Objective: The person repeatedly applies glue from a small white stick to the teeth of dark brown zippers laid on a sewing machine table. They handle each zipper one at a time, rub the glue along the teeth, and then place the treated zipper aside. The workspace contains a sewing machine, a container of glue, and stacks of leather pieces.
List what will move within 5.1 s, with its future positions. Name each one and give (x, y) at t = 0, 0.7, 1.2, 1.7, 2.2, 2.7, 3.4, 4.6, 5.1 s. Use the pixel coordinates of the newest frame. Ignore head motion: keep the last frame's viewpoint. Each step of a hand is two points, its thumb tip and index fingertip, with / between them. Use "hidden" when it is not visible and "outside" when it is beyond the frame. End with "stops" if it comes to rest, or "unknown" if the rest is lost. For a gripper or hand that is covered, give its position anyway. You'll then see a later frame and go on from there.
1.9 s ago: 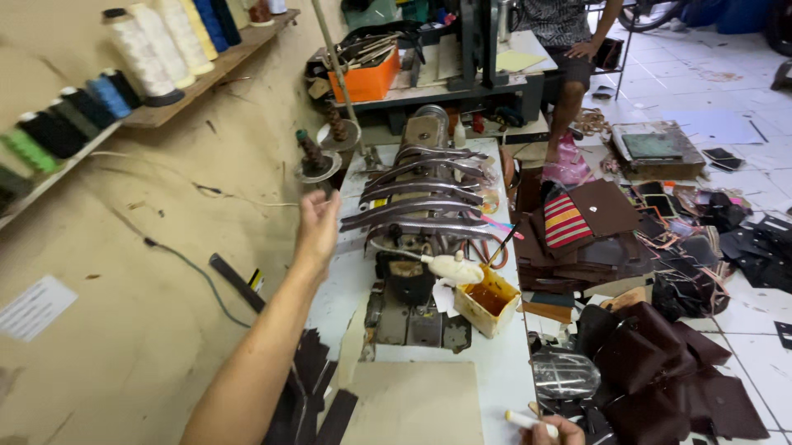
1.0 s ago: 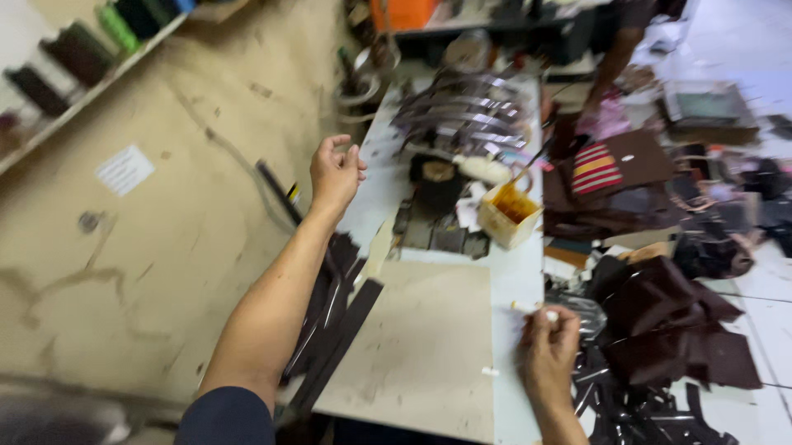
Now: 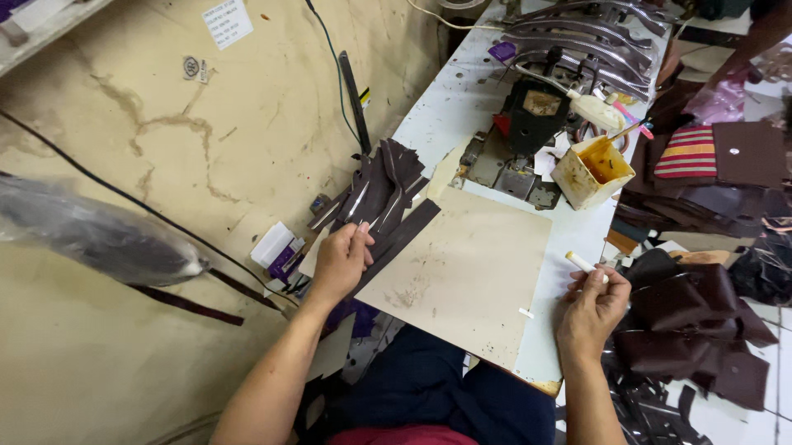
small white glue stick: (587, 266) (587, 271) (589, 275) (526, 291) (516, 317) (571, 279) (531, 225) (520, 214) (544, 225)
dark brown zipper with silver teeth: hidden hidden (390, 182) (496, 294) (530, 280) (533, 280) (492, 296) (487, 284) (493, 283)
left hand: (365, 224)/(372, 244) (373, 191)/(363, 220) (407, 184)/(385, 194) (492, 312)/(482, 312) (548, 241)/(554, 232) (552, 249)/(559, 252) (491, 252)/(492, 249) (493, 248)/(492, 250) (504, 243)/(504, 244)
right hand: (602, 271)/(601, 268) (602, 270)/(593, 275) (605, 273)/(595, 277) (541, 279)/(526, 281) (537, 303)/(522, 305) (601, 266)/(579, 269) (533, 232)/(541, 230) (514, 218)/(531, 224) (530, 237)/(519, 246)

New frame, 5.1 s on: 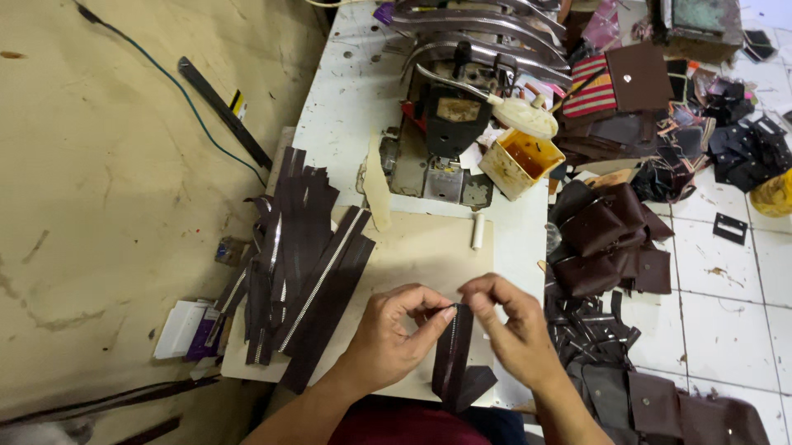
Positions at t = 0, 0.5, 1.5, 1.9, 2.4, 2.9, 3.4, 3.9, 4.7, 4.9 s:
dark brown zipper with silver teeth: (452, 365) (474, 357) (483, 373) (494, 369) (521, 348) (570, 331) (584, 355) (579, 351) (583, 339) (583, 340)
left hand: (452, 314)/(452, 313) (466, 329)/(475, 326) (485, 324)/(483, 324) (468, 313)/(464, 307) (462, 313)/(457, 310) (485, 316)/(476, 310) (498, 335)/(494, 331) (496, 332)/(494, 326) (494, 321)/(488, 313) (493, 321)/(488, 313)
right hand: (477, 293)/(466, 297) (484, 309)/(482, 332) (520, 308)/(510, 328) (500, 316)/(502, 287) (559, 305)/(600, 254) (541, 325)/(585, 246) (552, 351)/(580, 278) (547, 350)/(575, 283) (574, 349)/(599, 282) (574, 350)/(601, 284)

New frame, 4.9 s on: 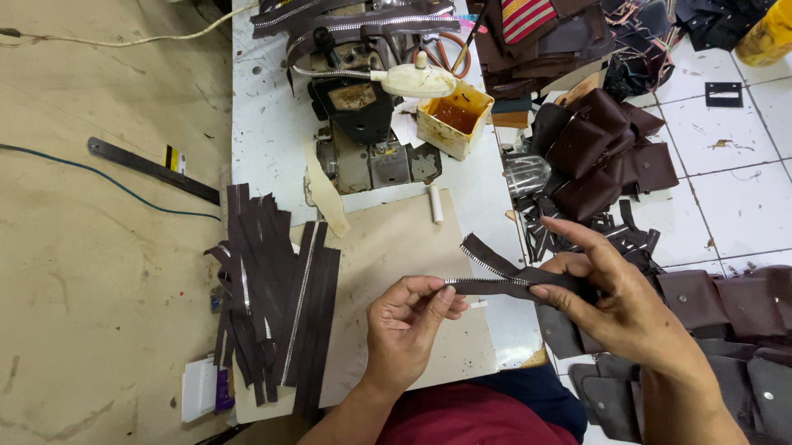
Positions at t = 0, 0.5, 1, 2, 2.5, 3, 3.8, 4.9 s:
dark brown zipper with silver teeth: (544, 284) (540, 289) (541, 292) (542, 297) (537, 295) (528, 294) (525, 294) (515, 282)
left hand: (451, 296)/(446, 288) (445, 299)/(440, 292) (446, 302)/(442, 294) (454, 290)/(452, 287) (455, 295)/(451, 298) (450, 295)/(449, 300) (448, 298)/(442, 298) (439, 269)/(438, 269)
right hand: (542, 296)/(548, 221) (541, 303)/(538, 227) (542, 305)/(534, 225) (551, 303)/(545, 222) (546, 301)/(535, 228) (539, 302)/(530, 232) (535, 304)/(527, 237) (518, 292)/(520, 232)

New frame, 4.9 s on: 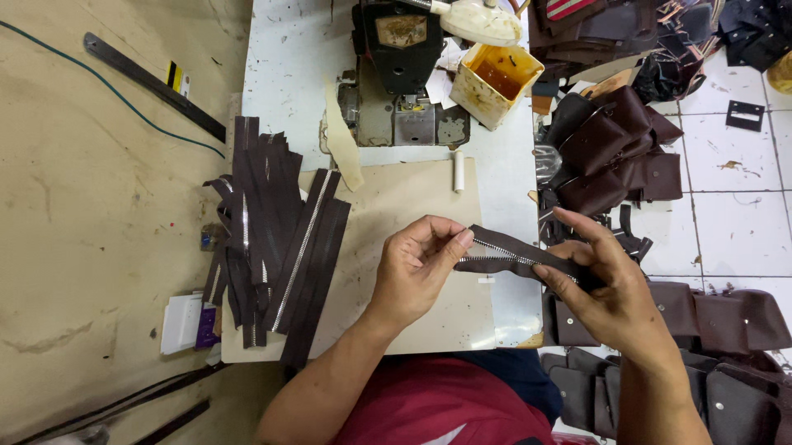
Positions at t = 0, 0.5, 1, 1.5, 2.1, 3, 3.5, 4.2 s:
left hand: (468, 239)/(466, 239) (471, 246)/(469, 241) (472, 254)/(468, 247) (470, 252)/(467, 245) (465, 244)/(464, 240) (463, 246)/(461, 247) (462, 254)/(460, 256) (455, 253)/(452, 255)
right hand: (542, 275)/(557, 213) (549, 281)/(570, 219) (555, 284)/(584, 238) (549, 285)/(575, 224) (545, 285)/(570, 227) (543, 285)/(566, 222) (548, 286)/(570, 231) (539, 288)/(559, 232)

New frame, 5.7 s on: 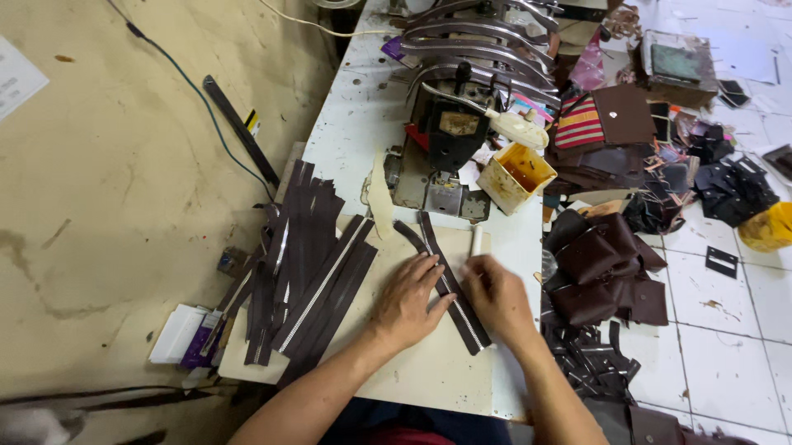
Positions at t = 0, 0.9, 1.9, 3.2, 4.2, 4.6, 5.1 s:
small white glue stick: (478, 242) (540, 264) (526, 272) (524, 267) (525, 274) (527, 274) (523, 279)
dark brown zipper with silver teeth: (448, 284) (478, 271) (485, 263) (481, 257) (485, 266) stops
left hand: (454, 297)/(443, 267) (474, 288)/(473, 251) (483, 294)/(486, 250) (477, 289)/(480, 242) (481, 300)/(485, 249) (484, 301)/(487, 248) (479, 286)/(482, 244)
right hand: (460, 273)/(466, 265) (517, 273)/(530, 260) (484, 326)/(518, 274) (478, 320)/(512, 268) (480, 330)/(512, 272) (483, 330)/(514, 272) (483, 336)/(511, 280)

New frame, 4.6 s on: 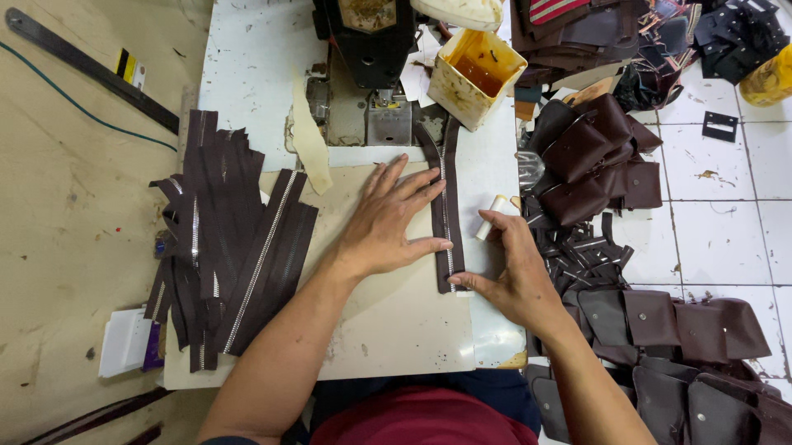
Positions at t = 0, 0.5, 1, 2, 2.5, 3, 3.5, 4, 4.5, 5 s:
small white glue stick: (490, 218) (488, 224) (486, 225) (501, 46) (489, 55) (487, 61) (532, 131) (486, 170) (471, 152) (470, 156)
left hand: (448, 249)/(444, 183) (441, 233)/(438, 179) (445, 231)/(440, 177) (449, 237)/(441, 178) stops
right hand: (452, 282)/(481, 207) (453, 289)/(478, 218) (452, 287)/(477, 222) (515, 32)/(513, 19) (488, 55)/(493, 45) (498, 56)/(483, 36) (545, 117)/(520, 96) (497, 165)/(493, 140) (482, 146)/(476, 130) (477, 148)/(472, 132)

